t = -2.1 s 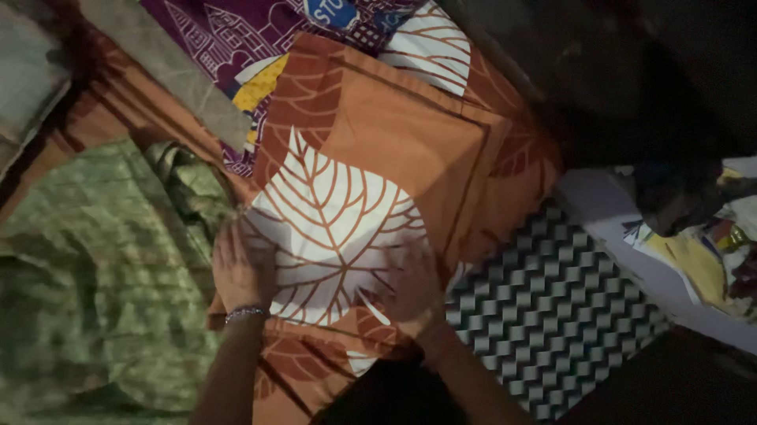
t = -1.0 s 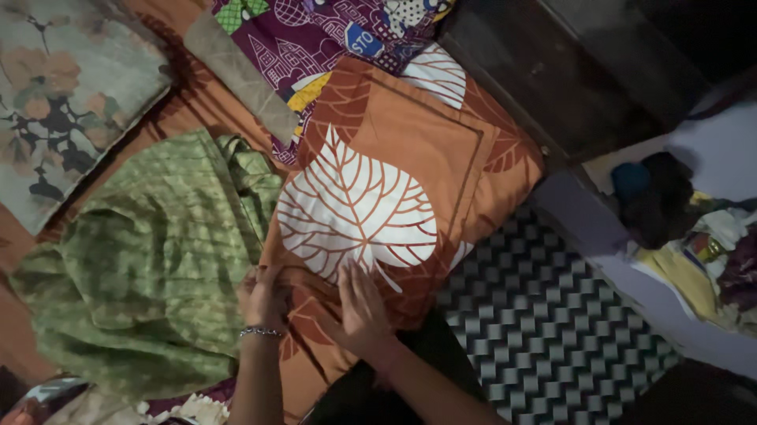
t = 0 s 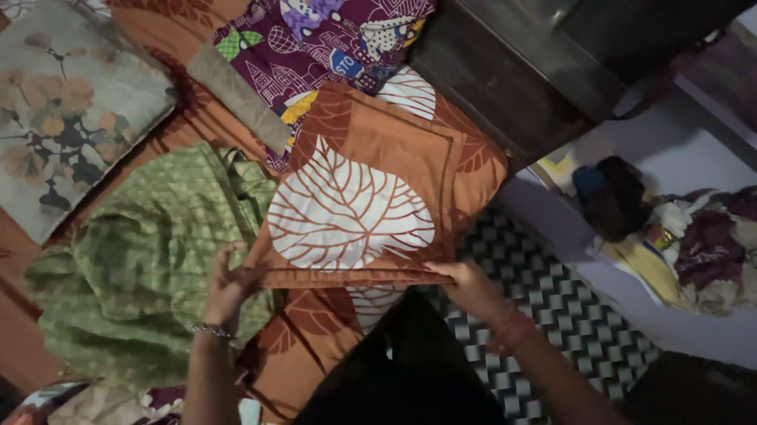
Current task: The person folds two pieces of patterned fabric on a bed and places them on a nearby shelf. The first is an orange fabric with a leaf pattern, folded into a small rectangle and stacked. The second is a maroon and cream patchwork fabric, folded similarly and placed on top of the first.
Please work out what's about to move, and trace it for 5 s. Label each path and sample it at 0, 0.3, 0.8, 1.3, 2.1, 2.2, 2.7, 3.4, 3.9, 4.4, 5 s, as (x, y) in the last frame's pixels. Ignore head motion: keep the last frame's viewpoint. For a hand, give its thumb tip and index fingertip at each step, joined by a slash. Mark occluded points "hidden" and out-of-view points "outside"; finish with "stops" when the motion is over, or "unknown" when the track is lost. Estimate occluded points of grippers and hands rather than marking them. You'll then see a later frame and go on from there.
orange leaf-patterned fabric: (361, 191) (358, 209) (363, 256) (370, 216) (364, 177) (367, 174) (376, 165) (380, 185) (387, 195) (390, 207) (383, 202)
left hand: (258, 269)/(245, 249) (247, 286)/(260, 278) (237, 367)/(257, 335) (252, 244)/(260, 229) (300, 130)/(300, 136) (301, 129)/(302, 132) (310, 147)/(308, 152) (305, 204)/(297, 196) (297, 235)/(290, 239) (302, 244)/(293, 232) (352, 231)/(341, 206)
right hand: (442, 282)/(426, 262) (439, 293)/(422, 270) (436, 347)/(417, 333) (440, 256)/(426, 233) (447, 165)/(445, 165) (448, 160)/(447, 160) (458, 130)/(449, 135) (436, 241)/(438, 235) (468, 234)/(467, 232) (486, 232)/(494, 228) (414, 213)/(423, 189)

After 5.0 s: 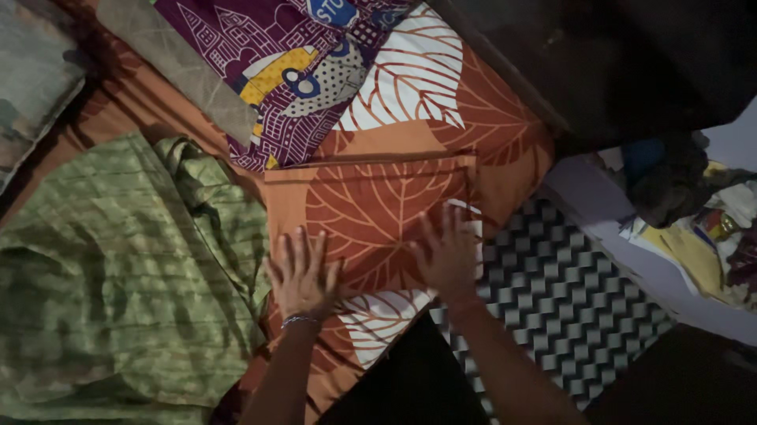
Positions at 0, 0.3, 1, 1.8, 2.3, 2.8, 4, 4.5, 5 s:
orange leaf-patterned fabric: (373, 228) (370, 221) (368, 226) (370, 238) (317, 249) (307, 253) (294, 257) (300, 254) (300, 245)
left hand: (336, 265)/(319, 232) (337, 247)/(316, 215) (352, 217)/(322, 179) (343, 249)/(326, 222) (257, 248)/(286, 230) (276, 245)/(272, 223) (289, 278)/(268, 248) (305, 259)/(282, 222) (296, 277)/(271, 245)
right hand: (413, 244)/(423, 210) (418, 224)/(430, 193) (442, 200)/(476, 168) (445, 262)/(440, 227) (288, 303)/(298, 234) (331, 318)/(349, 274) (322, 312)/(319, 273) (307, 231)/(302, 200) (304, 282)/(304, 248)

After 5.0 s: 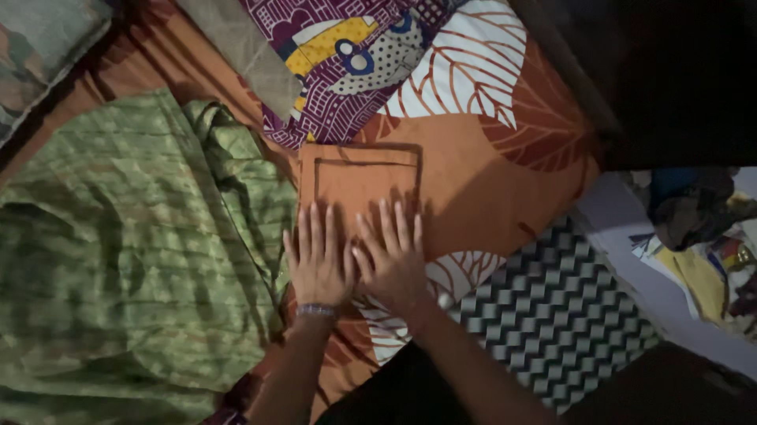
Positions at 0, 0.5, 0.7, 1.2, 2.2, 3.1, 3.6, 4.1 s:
orange leaf-patterned fabric: (358, 210) (359, 213) (353, 221) (329, 324) (379, 417) (717, 375) outside outside
left hand: (347, 243)/(327, 207) (338, 246)/(318, 225) (330, 243)/(325, 230) (277, 323)/(317, 250) (351, 415)/(414, 335) (496, 330)/(567, 299) outside outside
right hand: (360, 248)/(365, 213) (387, 240)/(417, 208) (377, 239)/(383, 214) (340, 401)/(306, 362) (461, 394)/(484, 300) outside outside outside

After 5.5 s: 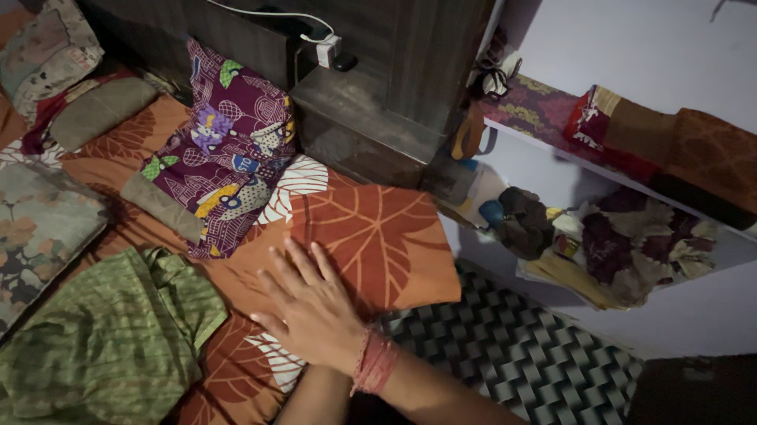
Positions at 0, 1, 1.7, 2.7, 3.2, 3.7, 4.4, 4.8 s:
orange leaf-patterned fabric: (370, 246) (387, 270) (557, 287) (637, 150) (671, 107) (709, 45) (704, 39) (696, 31)
left hand: (343, 245)/(367, 222) (341, 247)/(375, 222) (452, 254)/(494, 231) (548, 145)/(552, 149) (596, 106)/(596, 90) (622, 58)/(620, 57) (616, 54)/(614, 32) (618, 37)/(622, 13)
right hand: (255, 313)/(262, 264) (469, 204)/(441, 212) (589, 263)/(561, 249) (691, 195)/(669, 188) (719, 161)/(707, 158) outside/(735, 80) (728, 69)/(724, 60) (711, 66)/(724, 59)

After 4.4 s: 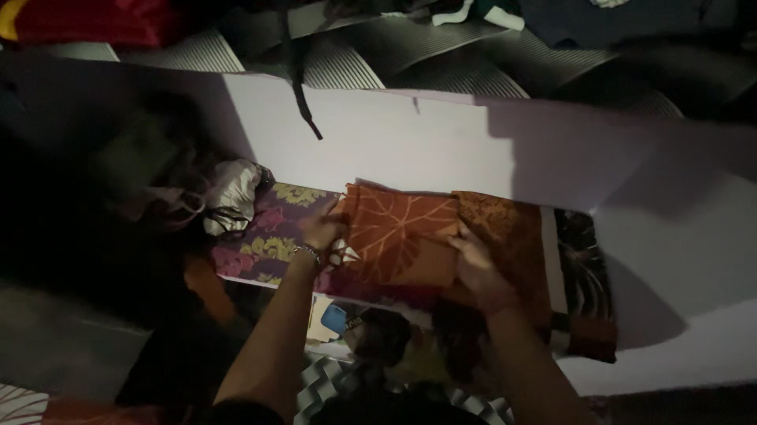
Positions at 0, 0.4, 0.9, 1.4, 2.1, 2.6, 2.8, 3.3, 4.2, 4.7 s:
orange leaf-patterned fabric: (400, 235) (389, 227) (380, 221) (370, 227) (367, 224) (368, 224) (369, 219) (380, 243) stops
left hand: (345, 229)/(338, 200) (338, 214)/(332, 187) (377, 213)/(375, 185) (365, 230)/(359, 203) (358, 235)/(351, 208) (354, 238)/(345, 211) (355, 251)/(344, 223) (350, 269)/(336, 239) (326, 349)/(299, 315) outside
right hand: (447, 235)/(444, 217) (435, 228)/(448, 208) (388, 212)/(402, 188) (372, 235)/(386, 207) (373, 243)/(387, 218) (379, 247)/(393, 223) (378, 251)/(391, 229) (381, 268)/(393, 248) (354, 347)/(377, 315) outside/(279, 414)

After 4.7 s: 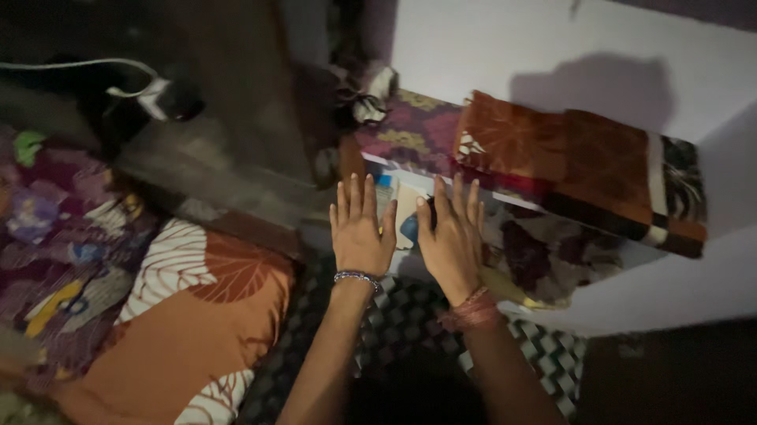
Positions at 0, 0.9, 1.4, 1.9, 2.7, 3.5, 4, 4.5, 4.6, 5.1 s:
left hand: (391, 205)/(366, 175) outside outside outside outside outside outside outside outside outside
right hand: (421, 204)/(440, 177) outside/(278, 403) outside outside outside outside outside outside outside outside

